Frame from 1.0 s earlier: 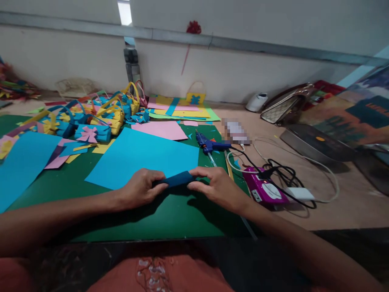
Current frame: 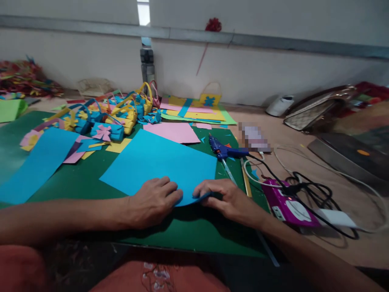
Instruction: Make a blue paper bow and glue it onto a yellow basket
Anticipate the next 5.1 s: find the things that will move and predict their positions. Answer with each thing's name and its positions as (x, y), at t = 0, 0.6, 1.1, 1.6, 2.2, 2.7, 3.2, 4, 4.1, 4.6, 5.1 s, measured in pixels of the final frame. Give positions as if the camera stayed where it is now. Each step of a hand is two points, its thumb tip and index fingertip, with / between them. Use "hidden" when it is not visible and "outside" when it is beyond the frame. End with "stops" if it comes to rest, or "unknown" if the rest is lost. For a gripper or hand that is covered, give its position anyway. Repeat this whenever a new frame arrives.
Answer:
large blue paper sheet: (163, 165) (156, 183) (155, 206) (154, 209) (151, 206) (163, 199) (152, 201) (170, 201) (166, 191) (171, 183) (156, 197)
red-handled scissors: hidden (162, 153) (162, 153) (163, 152) (165, 144) stops
left hand: (173, 200)/(176, 197) (167, 227)/(173, 215) (179, 222)/(176, 211) (160, 154)/(162, 154) (159, 145)/(161, 146) (157, 212)/(158, 206) (167, 198)/(166, 185) (144, 256)/(149, 242) (139, 241)/(147, 235) (140, 191)/(143, 191) (177, 168)/(169, 172)
right hand: (199, 198)/(196, 201) (206, 232)/(205, 233) (216, 245)/(213, 240) (204, 228)/(205, 225) (202, 216)/(211, 216) (198, 192)/(200, 191) (202, 182)/(201, 182) (218, 259)/(221, 249) (218, 252)/(222, 246) (205, 220)/(212, 222) (203, 215)/(212, 219)

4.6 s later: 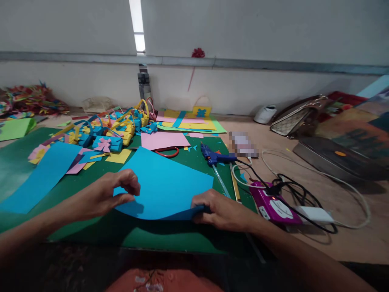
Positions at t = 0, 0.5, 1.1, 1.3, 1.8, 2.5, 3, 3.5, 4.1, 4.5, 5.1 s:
large blue paper sheet: (163, 187) (150, 201) (150, 190) (152, 183) (152, 188) (160, 173) (155, 183) (154, 184) (149, 190) (150, 188) (153, 194)
left hand: (135, 193)/(137, 194) (168, 173)/(161, 177) (183, 183)/(176, 183) (177, 202)/(162, 205) (168, 191)/(155, 199) (155, 165)/(142, 176) (164, 191)/(152, 200) (158, 175)/(147, 179) (157, 179)/(153, 176) (156, 181)/(161, 178) (155, 181)/(159, 180)
right hand: (195, 220)/(200, 221) (193, 215)/(201, 218) (191, 204)/(199, 208) (188, 204)/(193, 203) (194, 209)/(187, 175) (219, 165)/(218, 150) (189, 197)/(188, 171) (198, 181)/(194, 166) (197, 183)/(193, 169) (194, 188)/(187, 183) (180, 226)/(177, 194)

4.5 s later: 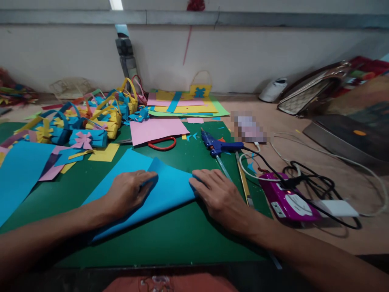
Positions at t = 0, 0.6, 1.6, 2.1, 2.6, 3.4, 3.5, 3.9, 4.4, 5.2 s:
large blue paper sheet: (145, 191) (148, 197) (150, 196) (150, 195) (152, 192) (153, 192) (152, 191) (147, 196) (148, 195) (150, 194)
left hand: (151, 181)/(157, 176) (149, 182)/(155, 179) (150, 184)/(154, 180) (149, 181)/(154, 176) (147, 177)/(155, 173) (146, 175)/(154, 169) (146, 176)/(154, 169) (145, 178)/(151, 170) stops
right hand: (197, 189)/(189, 181) (183, 234)/(177, 195) (183, 236)/(184, 193) (185, 234)/(187, 192) (187, 221)/(185, 190) (187, 219)/(185, 190) (187, 221)/(185, 190) (187, 233)/(188, 192) (194, 238)/(197, 195) (202, 235)/(207, 197)

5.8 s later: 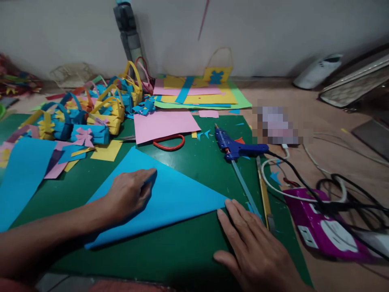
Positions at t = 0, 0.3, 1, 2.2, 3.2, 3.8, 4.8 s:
left hand: (149, 181)/(156, 173) (149, 181)/(156, 173) (149, 181)/(154, 173) (148, 182)/(154, 178) (155, 185)/(159, 178) stops
right hand: (216, 243)/(217, 211) (216, 241)/(217, 210) (215, 241)/(215, 210) (219, 247)/(224, 215) (160, 208)/(163, 183) (159, 207)/(161, 177) (151, 238)/(157, 189)

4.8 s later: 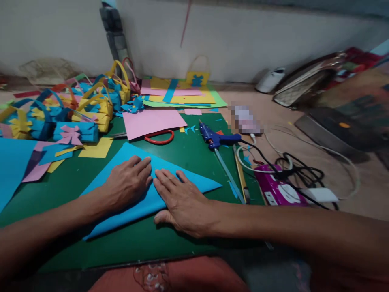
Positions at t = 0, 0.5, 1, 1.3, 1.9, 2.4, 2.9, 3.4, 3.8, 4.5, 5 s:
large blue paper sheet: (146, 188) (141, 191) (138, 186) (139, 189) (138, 189) (135, 195) (135, 195) (136, 195) (136, 194) (129, 197) (129, 199)
right hand: (152, 222)/(153, 180) (195, 219)/(195, 183) (197, 218)/(197, 185) (198, 217)/(196, 184) (198, 214)/(196, 183) (197, 201)/(197, 176) (197, 198)/(196, 174) (198, 198)/(195, 173) (198, 199)/(194, 173) (197, 203)/(196, 177) (194, 209)/(196, 177)

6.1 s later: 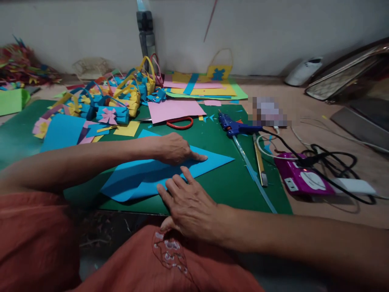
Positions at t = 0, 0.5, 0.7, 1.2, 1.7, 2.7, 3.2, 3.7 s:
left hand: (184, 155)/(206, 157) (182, 152)/(206, 157) (182, 153)/(205, 157) (182, 154)/(204, 159) (198, 175)/(206, 160) (196, 165)/(196, 149) (164, 149)/(162, 139) (180, 171)/(184, 157)
right hand: (157, 226)/(162, 190) (124, 253)/(132, 207) (139, 237)/(150, 205) (220, 182)/(229, 170) (227, 175)/(237, 168) (206, 170)/(209, 154) (212, 168)/(213, 154) (203, 163)/(205, 155)

